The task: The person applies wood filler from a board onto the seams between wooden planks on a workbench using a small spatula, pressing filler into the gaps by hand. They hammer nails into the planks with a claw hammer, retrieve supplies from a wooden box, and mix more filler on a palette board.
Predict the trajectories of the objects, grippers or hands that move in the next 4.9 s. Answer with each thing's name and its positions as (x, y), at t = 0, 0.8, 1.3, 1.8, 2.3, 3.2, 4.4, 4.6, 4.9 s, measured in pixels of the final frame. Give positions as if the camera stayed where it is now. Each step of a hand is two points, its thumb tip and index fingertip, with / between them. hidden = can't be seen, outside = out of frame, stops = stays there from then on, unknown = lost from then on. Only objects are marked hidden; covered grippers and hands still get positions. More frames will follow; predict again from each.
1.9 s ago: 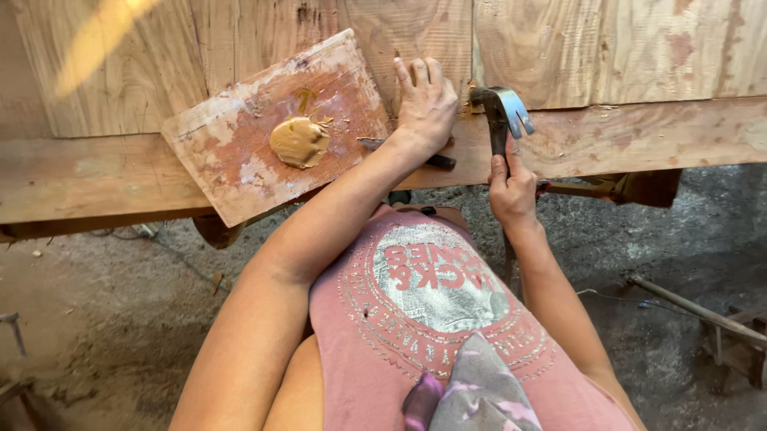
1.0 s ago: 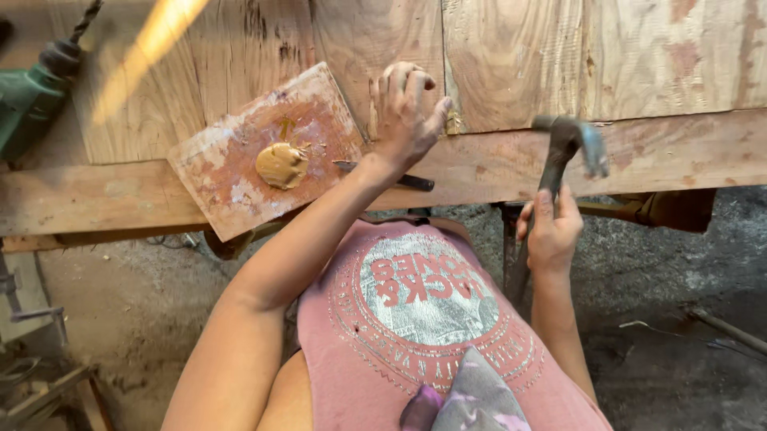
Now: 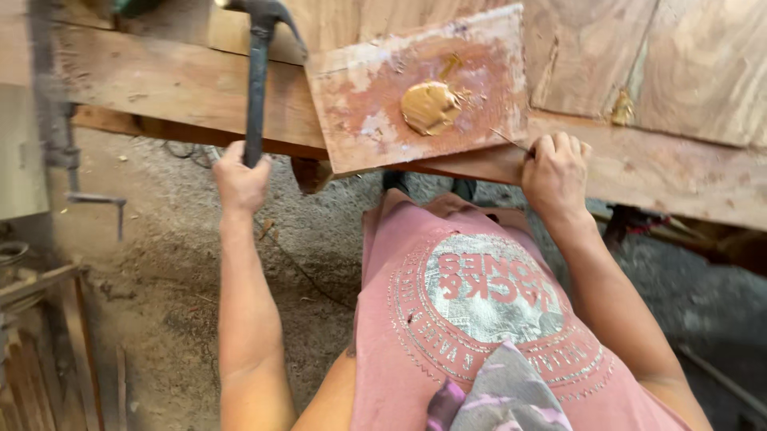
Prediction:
claw hammer: (258, 69) (274, 66) (274, 66) hidden hidden hidden hidden hidden hidden
small black-handled spatula: (525, 150) (601, 169) (647, 145) (630, 139) (617, 167) (626, 151) (602, 155) (551, 142) (565, 131)
wooden palette board with filler: (419, 93) (419, 93) (419, 93) (419, 93) (419, 93) (419, 93) (407, 90) (331, 127) (263, 135)
left hand: (267, 151)/(258, 145) (444, 136)/(439, 112) (509, 163)/(516, 137) (504, 152)/(507, 127) (494, 148)/(493, 124) (485, 143)/(486, 118) (330, 147)/(324, 150) (253, 169)/(251, 166) (210, 207)/(199, 186)
right hand: (526, 154)/(535, 145) (599, 180)/(609, 162) (650, 164)/(654, 143) (631, 160)/(637, 142) (617, 188)/(620, 168) (646, 163)/(647, 154) (608, 168)/(610, 149) (556, 162)/(554, 138) (554, 147)/(552, 125)

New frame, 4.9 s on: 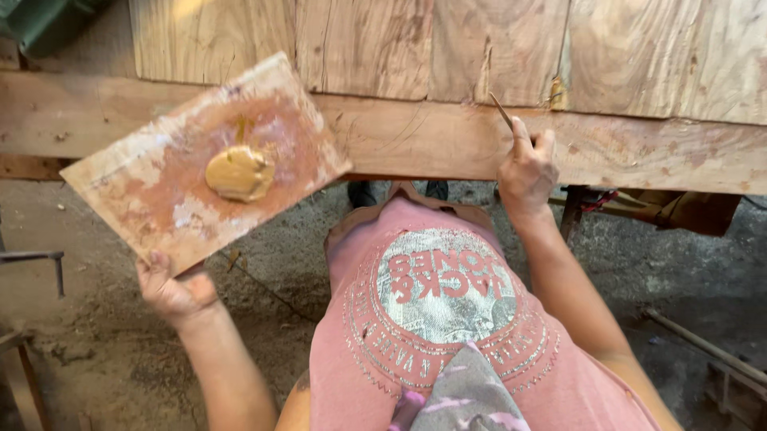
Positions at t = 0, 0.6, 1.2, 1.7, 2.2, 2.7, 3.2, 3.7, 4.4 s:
small black-handled spatula: (511, 123) (480, 157) (573, 156) (547, 148) (432, 150) (475, 153) (588, 142) (585, 132) (563, 140)
wooden palette board with filler: (211, 163) (272, 96) (313, 106) (370, 103) (378, 104) (371, 100) (380, 89) (401, 88) (403, 67)
left hand: (160, 246)/(146, 225) (219, 190)/(212, 165) (270, 187)/(264, 162) (315, 173)/(314, 153) (331, 176)/(328, 157) (327, 180)/(319, 155) (340, 173)/(324, 135) (361, 168)/(343, 132) (358, 148)/(342, 108)
right hand: (504, 140)/(497, 119) (486, 162)/(476, 144) (567, 164)/(574, 152) (550, 162)/(548, 147) (456, 161)/(440, 147) (495, 170)/(487, 157) (598, 156)/(593, 142) (596, 145)/(591, 134) (552, 165)/(566, 145)

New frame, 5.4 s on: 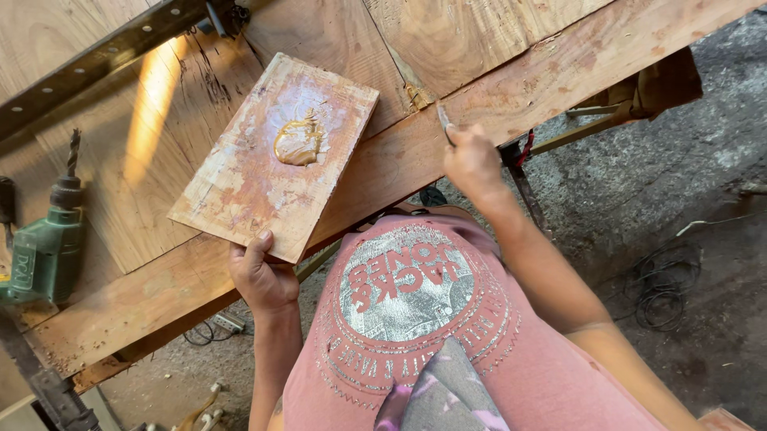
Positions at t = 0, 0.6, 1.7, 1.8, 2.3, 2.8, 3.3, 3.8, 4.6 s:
small black-handled spatula: (447, 127) (493, 101) (521, 78) (537, 69) (477, 122) (497, 106) (573, 65) (481, 109) (361, 190)
wooden palette board with filler: (277, 156) (280, 156) (286, 156) (286, 157) (294, 161) (285, 161) (291, 168) (294, 183) (312, 175)
left hand: (266, 237)/(249, 209) (268, 234)/(257, 213) (267, 240)/(258, 215) (267, 243)/(259, 217) (280, 241)/(272, 221) (266, 231)/(260, 219) (272, 240)/(273, 230) (266, 261)/(270, 245) (308, 257)/(312, 254)
right hand: (455, 140)/(456, 124) (491, 122)/(490, 110) (543, 80)/(521, 79) (559, 70)/(537, 70) (498, 122)/(491, 107) (501, 119)/(488, 108) (577, 78)/(574, 62) (500, 116)/(487, 104) (385, 195)/(369, 187)

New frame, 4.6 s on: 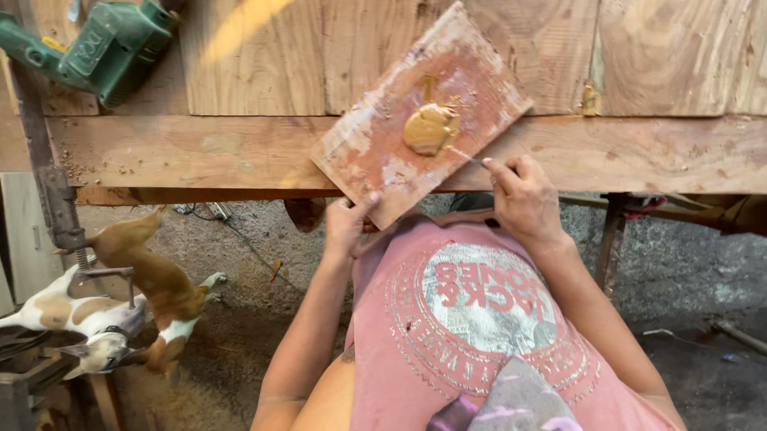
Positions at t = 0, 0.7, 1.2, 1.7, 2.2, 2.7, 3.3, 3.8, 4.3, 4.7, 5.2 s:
small black-handled spatula: (478, 162) (440, 185) (572, 178) (552, 173) (593, 171) (639, 109) (634, 102) (633, 96) (634, 99) (622, 106) (549, 114)
wooden palette board with filler: (421, 117) (424, 119) (302, 110) (293, 112) (366, 107) (408, 77) (397, 84) (399, 78) (401, 77) (404, 72) (418, 61)
left hand: (374, 195)/(374, 194) (376, 196)/(376, 185) (262, 203)/(260, 188) (260, 211)/(253, 187) (318, 184)/(318, 167) (345, 132)/(334, 118) (339, 132)/(313, 110) (338, 125)/(312, 105) (338, 125)/(312, 105) (341, 121)/(315, 105) (355, 122)/(322, 102)
right hand: (499, 180)/(489, 164) (466, 193)/(450, 178) (580, 193)/(581, 180) (563, 185)/(562, 174) (602, 190)/(604, 174) (655, 123)/(652, 106) (652, 109)/(645, 95) (652, 104)/(644, 89) (654, 106)/(646, 92) (641, 117)/(634, 101) (566, 122)/(559, 105)

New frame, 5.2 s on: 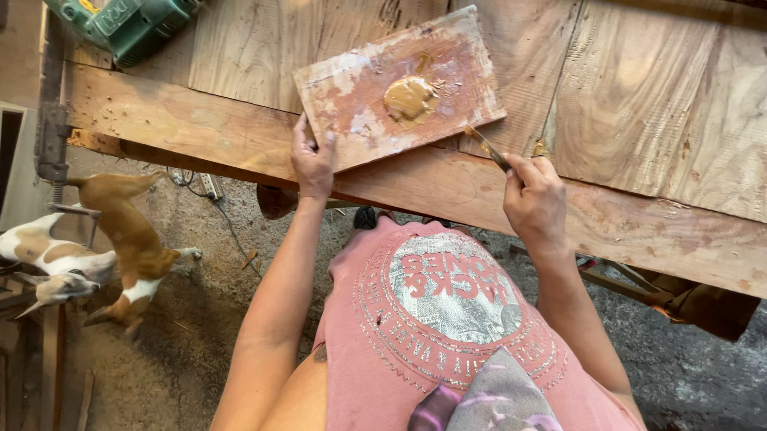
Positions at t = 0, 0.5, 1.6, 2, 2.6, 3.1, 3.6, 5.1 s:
small black-handled spatula: (497, 158) (467, 107) (450, 155) (443, 150) (456, 132) (448, 128) (428, 137) (391, 178)
wooden palette board with filler: (399, 89) (399, 94) (398, 98) (398, 96) (403, 92) (403, 93) (402, 92) (406, 110)
left hand: (331, 127)/(307, 104) (342, 139)/(313, 112) (338, 139)/(309, 111) (337, 137)/(309, 111) (340, 137)/(312, 109) (342, 138)/(313, 110) (345, 139)/(315, 110) (349, 145)/(354, 134)
right hand: (511, 169)/(507, 152) (478, 123)/(475, 104) (459, 168)/(457, 156) (457, 167)/(452, 150) (464, 148)/(458, 131) (456, 146)/(446, 131) (448, 151)/(436, 135) (406, 187)/(401, 175)

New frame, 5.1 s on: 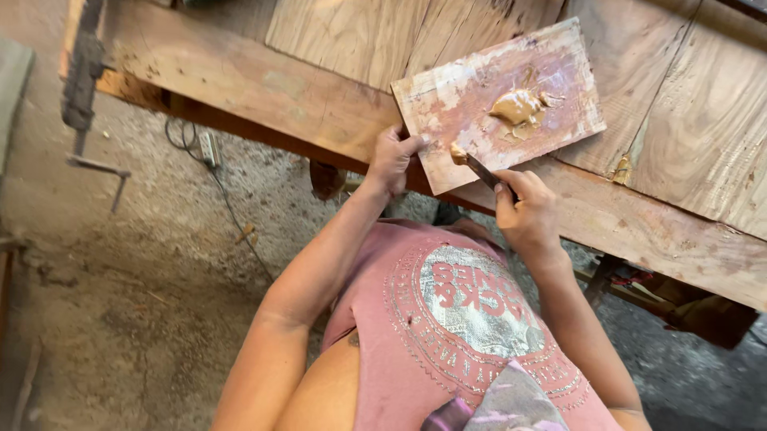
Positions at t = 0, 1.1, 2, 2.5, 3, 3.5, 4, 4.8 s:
small black-handled spatula: (485, 175) (326, 364) outside outside outside outside outside outside
wooden palette board with filler: (499, 105) (258, 334) outside outside outside outside outside outside
left hand: (429, 133)/(432, 121) (323, 386)/(312, 388) outside outside outside outside outside outside
right hand: (501, 186)/(497, 174) (337, 350)/(315, 369) outside outside outside outside outside outside

